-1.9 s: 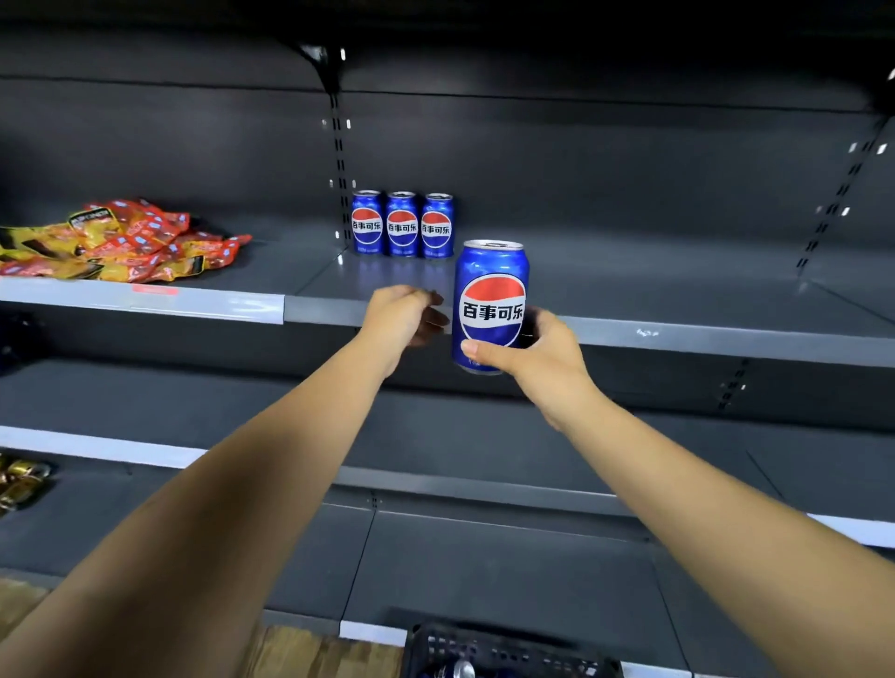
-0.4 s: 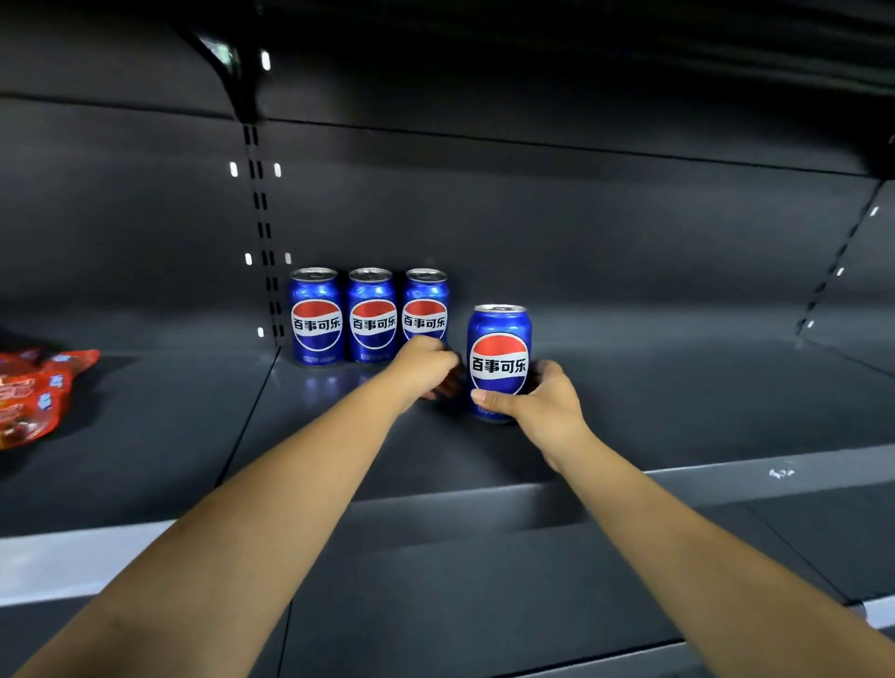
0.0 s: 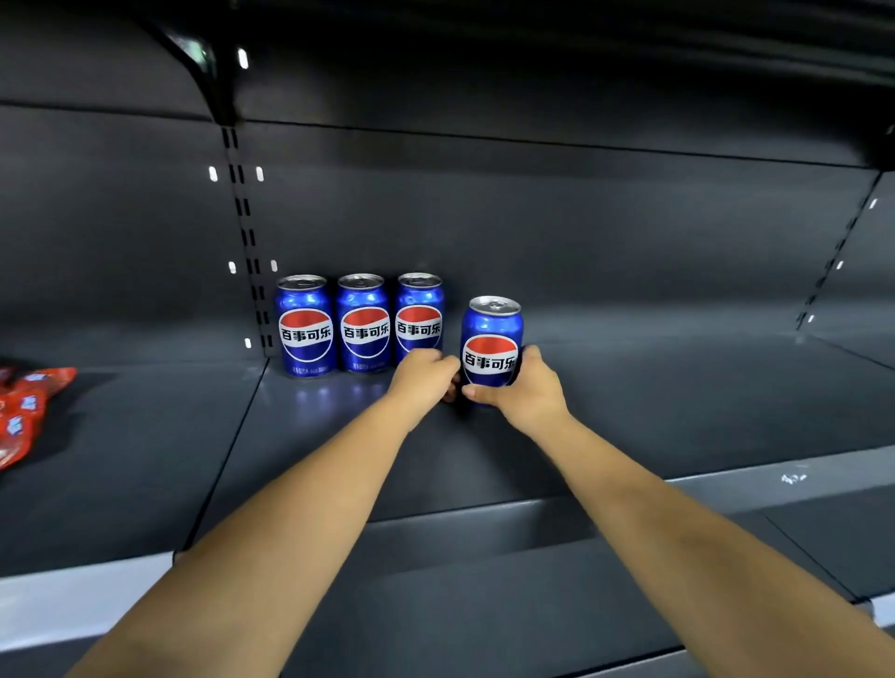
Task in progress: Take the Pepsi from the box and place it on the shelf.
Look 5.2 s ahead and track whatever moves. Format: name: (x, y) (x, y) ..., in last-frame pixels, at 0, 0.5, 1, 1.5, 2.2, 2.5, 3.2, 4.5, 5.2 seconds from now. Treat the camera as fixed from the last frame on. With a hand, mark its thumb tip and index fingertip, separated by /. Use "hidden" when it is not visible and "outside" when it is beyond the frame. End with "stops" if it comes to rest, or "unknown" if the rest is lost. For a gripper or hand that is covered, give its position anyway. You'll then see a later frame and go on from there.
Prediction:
blue Pepsi can: (491, 348) (484, 327) (475, 321) (472, 319) (472, 315) (467, 313) (446, 315) stops
left hand: (450, 367)/(457, 380) (454, 367)/(460, 367) (455, 361)/(451, 350) (454, 365)/(459, 360) (452, 367)/(459, 363) (454, 363)/(464, 354) (579, 457)/(546, 425) outside outside
right hand: (462, 389)/(502, 363) (460, 363)/(494, 352) (463, 348)/(493, 368) (466, 360)/(467, 356) (463, 371)/(475, 356) (469, 359)/(481, 334) (616, 458)/(622, 406) outside outside

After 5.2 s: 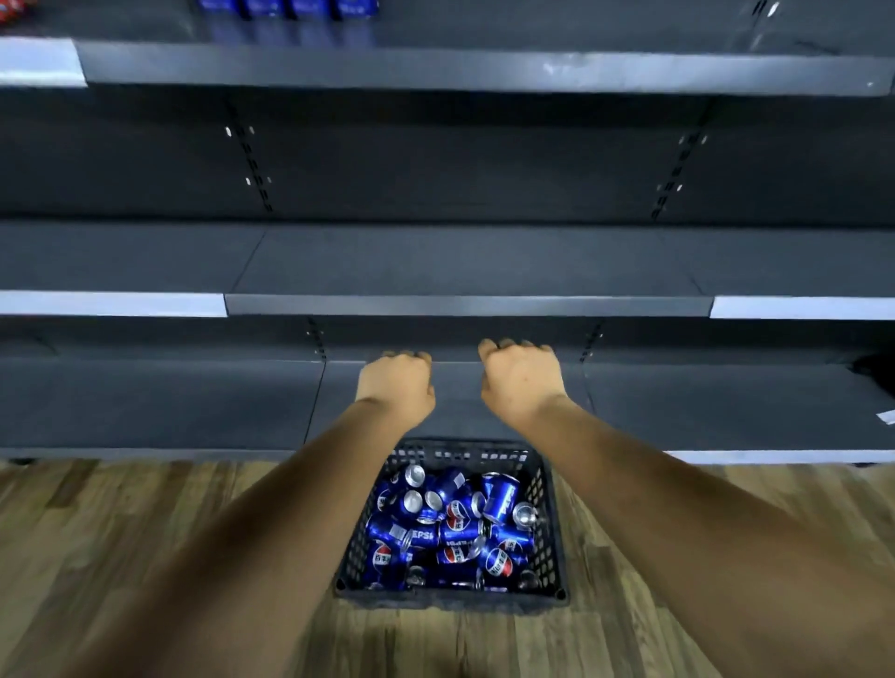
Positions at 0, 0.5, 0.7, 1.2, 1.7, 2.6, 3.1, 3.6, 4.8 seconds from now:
blue Pepsi can: (499, 562) (499, 562) (499, 562) (499, 562) (497, 560) (494, 555) (477, 500) (461, 357) (509, 34)
left hand: (420, 371)/(416, 359) (407, 458)/(406, 452) (405, 454)/(405, 446) (419, 518)/(414, 512) (419, 533)/(418, 530) (400, 524)/(399, 532) (408, 477)/(414, 486) (415, 325)/(452, 369) outside
right hand: (489, 371)/(487, 345) (454, 467)/(453, 454) (446, 484)/(446, 474) (468, 537)/(471, 522) (479, 564)/(468, 529) (485, 548)/(495, 540) (467, 503)/(496, 481) (444, 355)/(487, 365) (525, 91)/(428, 140)

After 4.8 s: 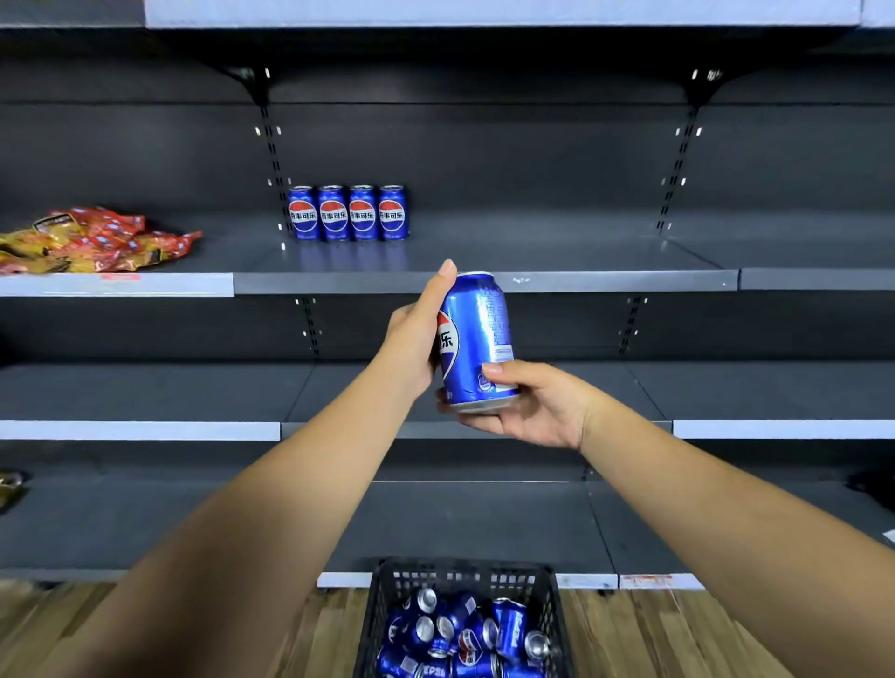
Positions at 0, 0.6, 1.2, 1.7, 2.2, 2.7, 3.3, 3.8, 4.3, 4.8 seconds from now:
blue Pepsi can: (474, 343) (451, 322) (454, 316) (448, 324) (442, 329) (379, 341) (413, 326) (479, 244) (460, 220) (428, 221)
left hand: (458, 268)/(468, 301) (455, 248)/(452, 272) (453, 240)/(451, 265) (444, 247)/(460, 278) (444, 247)/(456, 275) (394, 267)/(387, 274) (420, 260)/(442, 286) (389, 255)/(402, 261) (396, 244)/(404, 252) (389, 240)/(392, 244)
right hand: (474, 384)/(444, 369) (422, 372)/(444, 333) (425, 364)/(448, 329) (431, 365)/(435, 349) (421, 384)/(425, 344) (357, 387)/(381, 348) (408, 384)/(413, 356) (466, 279)/(470, 269) (447, 248)/(461, 239) (419, 249)/(435, 237)

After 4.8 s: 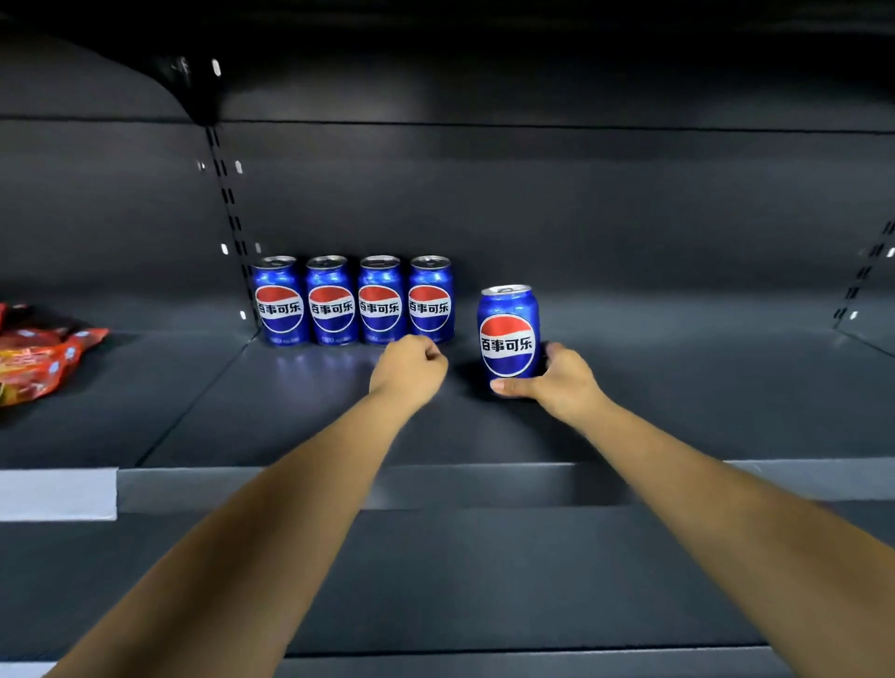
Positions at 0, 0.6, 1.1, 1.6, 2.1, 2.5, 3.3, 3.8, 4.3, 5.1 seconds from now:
blue Pepsi can: (509, 338) (485, 303) (481, 296) stops
left hand: (430, 359)/(437, 371) (427, 333)/(429, 343) (426, 332)/(430, 344) (425, 332)/(429, 344) (450, 340)/(440, 329) (497, 408)/(471, 383) outside outside outside outside
right hand: (490, 386)/(515, 358) (467, 335)/(495, 315) (475, 328)/(516, 297) (470, 327)/(509, 301) (485, 370)/(481, 339) (542, 441)/(541, 417) outside outside outside outside

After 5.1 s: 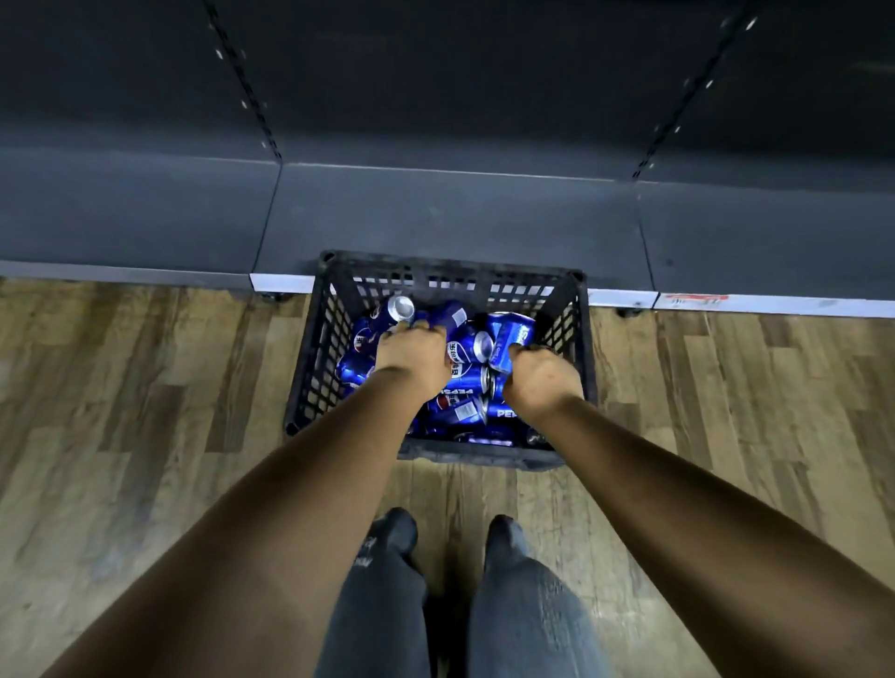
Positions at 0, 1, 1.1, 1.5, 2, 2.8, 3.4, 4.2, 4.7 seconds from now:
blue Pepsi can: (459, 410) (459, 410) (459, 410) (443, 413) (468, 386) hidden hidden hidden hidden
left hand: (439, 351)/(431, 331) (431, 390)/(426, 386) (431, 391)/(424, 388) (420, 399)/(413, 402) (407, 392)/(400, 392) outside unknown
right hand: (524, 372)/(514, 353) (470, 418)/(460, 399) (469, 420)/(462, 401) (461, 421)/(458, 393) (485, 416)/(506, 391) outside unknown

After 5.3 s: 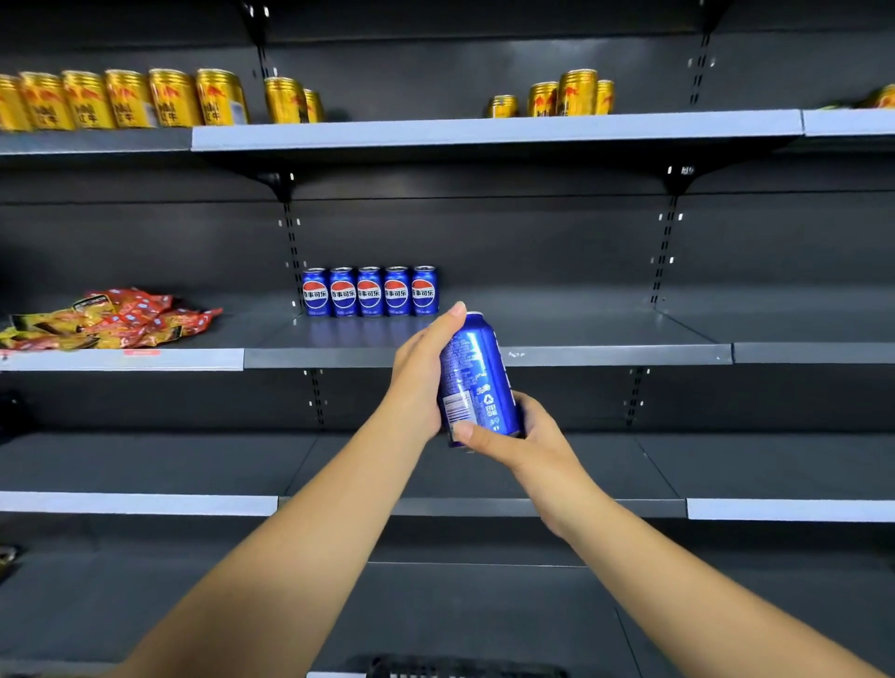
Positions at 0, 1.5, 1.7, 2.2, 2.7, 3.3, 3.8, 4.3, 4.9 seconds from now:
blue Pepsi can: (478, 379) (454, 432) (461, 420) (450, 429) (440, 436) (397, 426) (408, 411) (430, 328) (441, 301)
left hand: (471, 309)/(475, 332) (445, 352)/(479, 386) (443, 342)/(472, 373) (433, 351)/(463, 387) (412, 359)/(454, 395) (363, 370)/(403, 394) (393, 356)/(420, 379) (410, 325)/(419, 329) (384, 311)/(389, 312)
right hand: (444, 433)/(473, 398) (447, 481)/(422, 472) (438, 472)/(453, 452) (429, 475)/(446, 453) (420, 488)/(431, 456) (364, 481)/(404, 435) (381, 449)/(399, 416) (415, 357)/(423, 334) (422, 321)/(439, 305)

